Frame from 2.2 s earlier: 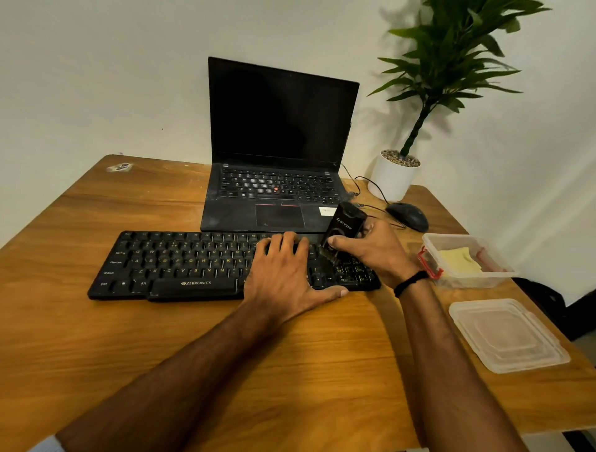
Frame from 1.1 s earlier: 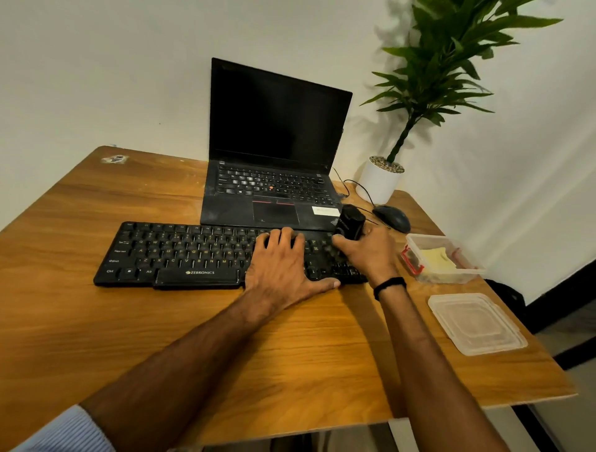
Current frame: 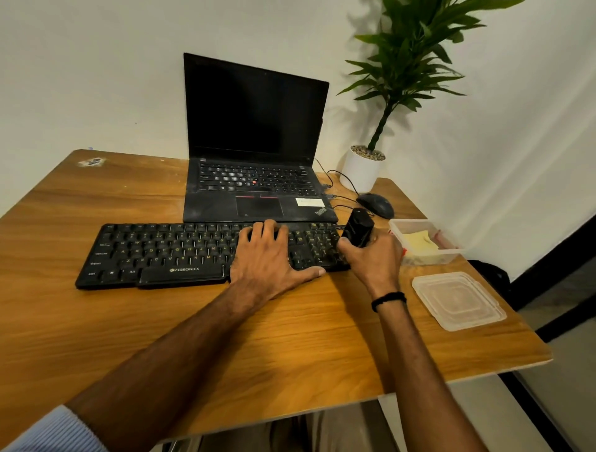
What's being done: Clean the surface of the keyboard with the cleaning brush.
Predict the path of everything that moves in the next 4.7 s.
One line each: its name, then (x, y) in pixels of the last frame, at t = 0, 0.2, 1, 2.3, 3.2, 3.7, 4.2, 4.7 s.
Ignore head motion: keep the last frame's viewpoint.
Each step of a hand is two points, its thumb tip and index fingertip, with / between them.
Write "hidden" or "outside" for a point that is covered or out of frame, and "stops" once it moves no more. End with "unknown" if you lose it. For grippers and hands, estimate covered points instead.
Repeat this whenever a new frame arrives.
black cleaning brush: (356, 231) (357, 232) (351, 231) (348, 211) (349, 204) (318, 208) (318, 219) (323, 223)
right hand: (339, 238)/(348, 240) (341, 239)/(349, 241) (339, 238)/(347, 237) (334, 216)/(341, 216) (336, 210)/(342, 211) (305, 217)/(313, 218) (308, 229)/(315, 224) (314, 231)/(322, 226)

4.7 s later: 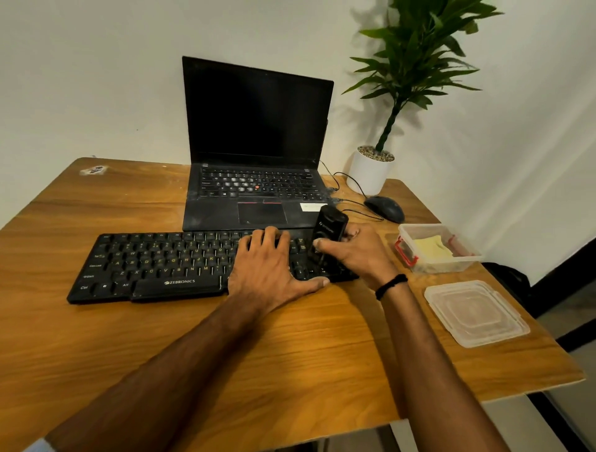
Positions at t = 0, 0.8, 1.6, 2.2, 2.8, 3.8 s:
black cleaning brush: (328, 230) (336, 246) (354, 242) (350, 232) (350, 228) (335, 226)
right hand: (318, 239)/(327, 234) (327, 257)/(334, 249) (341, 253)/(351, 241) (331, 244)/(344, 234) (334, 241)/(346, 228) (320, 240)/(332, 232)

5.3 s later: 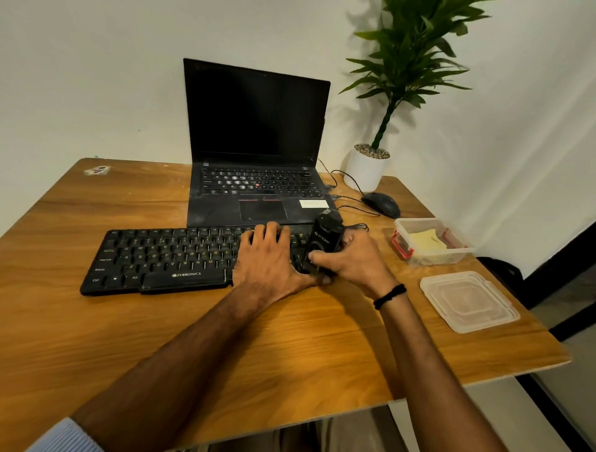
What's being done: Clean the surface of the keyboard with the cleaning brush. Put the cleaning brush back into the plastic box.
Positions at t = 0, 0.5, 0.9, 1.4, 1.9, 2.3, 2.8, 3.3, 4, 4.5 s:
black cleaning brush: (325, 239) (313, 219) (330, 201) (331, 198) (349, 212) (343, 230) (360, 236) (402, 265) (401, 282) (378, 287)
left hand: (330, 278)/(283, 232) (330, 276)/(283, 231) (330, 277)/(283, 232) (331, 277)/(282, 230) (330, 275)/(283, 231) (329, 274)/(284, 231) (329, 276)/(286, 231) (337, 276)/(292, 255) (385, 296)/(357, 251) (352, 277)/(325, 240)
right hand: (314, 252)/(324, 246) (306, 231)/(315, 226) (314, 214)/(324, 210) (315, 211)/(324, 209) (332, 224)/(341, 223) (332, 242)/(340, 238) (346, 249)/(355, 247) (385, 267)/(395, 263) (397, 279)/(422, 270) (383, 283)/(375, 283)

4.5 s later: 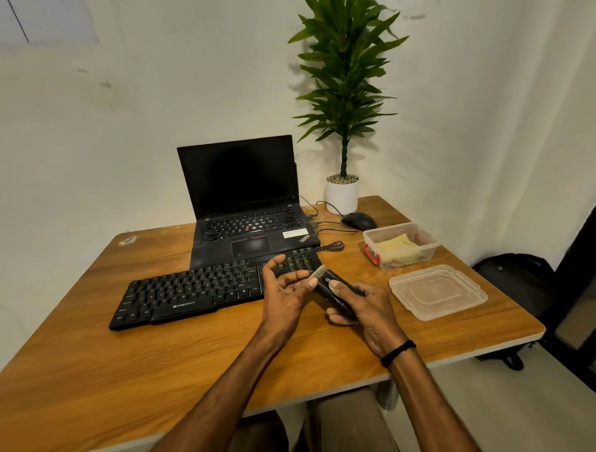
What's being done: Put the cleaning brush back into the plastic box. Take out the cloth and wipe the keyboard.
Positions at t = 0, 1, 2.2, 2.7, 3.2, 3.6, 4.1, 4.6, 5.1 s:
black cleaning brush: (335, 290) (327, 288) (331, 293) (330, 292) (386, 277) (443, 270) (431, 277) stops
yellow cloth: (398, 248) (398, 248) (398, 248) (398, 248) (398, 248) (398, 248) (398, 248) (390, 247) (352, 259)
left hand: (313, 285)/(288, 259) (313, 276)/(297, 265) (321, 283)/(296, 263) (319, 281)/(297, 264) (354, 278)/(335, 261) (395, 278)/(379, 244) (393, 277)/(377, 247) (381, 270)/(379, 247) (319, 245)/(307, 227)
right hand: (332, 284)/(334, 287) (324, 277)/(327, 285) (329, 281)/(334, 287) (329, 281)/(331, 282) (369, 284)/(388, 268) (437, 280)/(448, 270) (413, 236)/(426, 230) (403, 232)/(409, 225) (363, 231)/(363, 228)

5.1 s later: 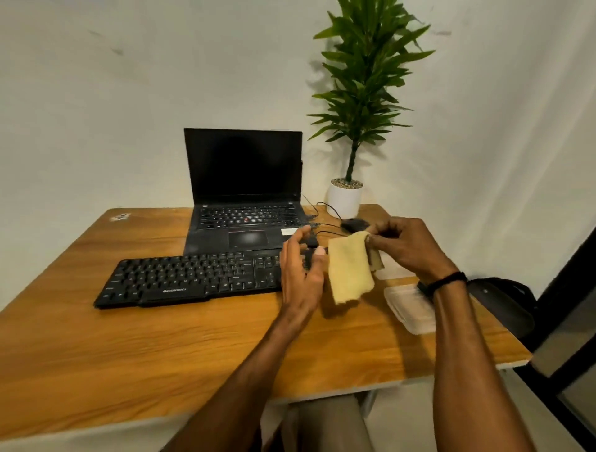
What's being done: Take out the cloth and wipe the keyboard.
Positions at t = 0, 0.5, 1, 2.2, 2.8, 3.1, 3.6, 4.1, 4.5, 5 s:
yellow cloth: (352, 266) (309, 285) (318, 277) (209, 275) (284, 269) (214, 277) (183, 273) (184, 281) (193, 292) (198, 293)
left hand: (322, 247)/(312, 228) (291, 265)/(291, 259) (183, 250)/(142, 237) (180, 331)/(142, 256) (181, 329)/(148, 262) (181, 332)/(149, 261) (183, 328)/(148, 261) (183, 331)/(151, 263) (180, 334)/(156, 267) (176, 339)/(159, 268)
right hand: (367, 239)/(367, 236) (314, 270)/(310, 263) (321, 249)/(329, 246) (167, 286)/(144, 273) (245, 263)/(250, 259) (167, 280)/(168, 283) (170, 298)/(148, 301) (165, 309)/(147, 311) (171, 325)/(154, 310) (178, 319)/(161, 303)

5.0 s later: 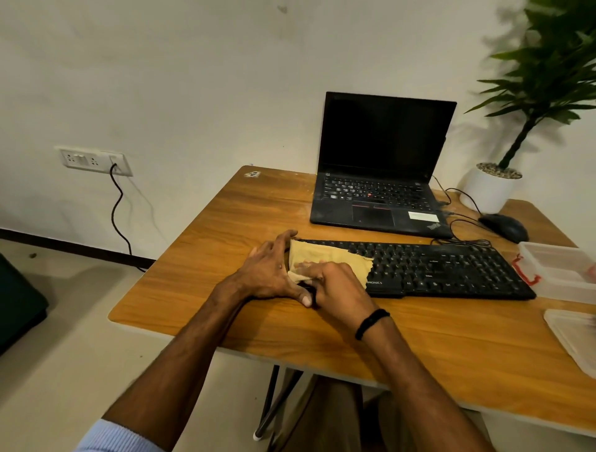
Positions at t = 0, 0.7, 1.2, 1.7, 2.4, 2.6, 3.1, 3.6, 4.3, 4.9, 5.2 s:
yellow cloth: (331, 261) (342, 279) (372, 283) (396, 286) (405, 260) (436, 230) (357, 253) (349, 256) (342, 248) (355, 222) (343, 244)
left hand: (314, 300)/(296, 229) (311, 297)/(296, 231) (318, 297)/(299, 234) (319, 296)/(303, 237) (337, 292)/(302, 223) (336, 291)/(303, 223) (335, 291)/(303, 224) stops
right hand: (313, 281)/(299, 262) (340, 301)/(314, 284) (350, 301)/(340, 272) (359, 289)/(371, 265) (427, 243)/(430, 231) (454, 221)/(456, 218) (347, 263)/(339, 243) (328, 265)/(319, 252) (327, 258)/(313, 241) (374, 204)/(372, 199) (308, 240)/(296, 230)

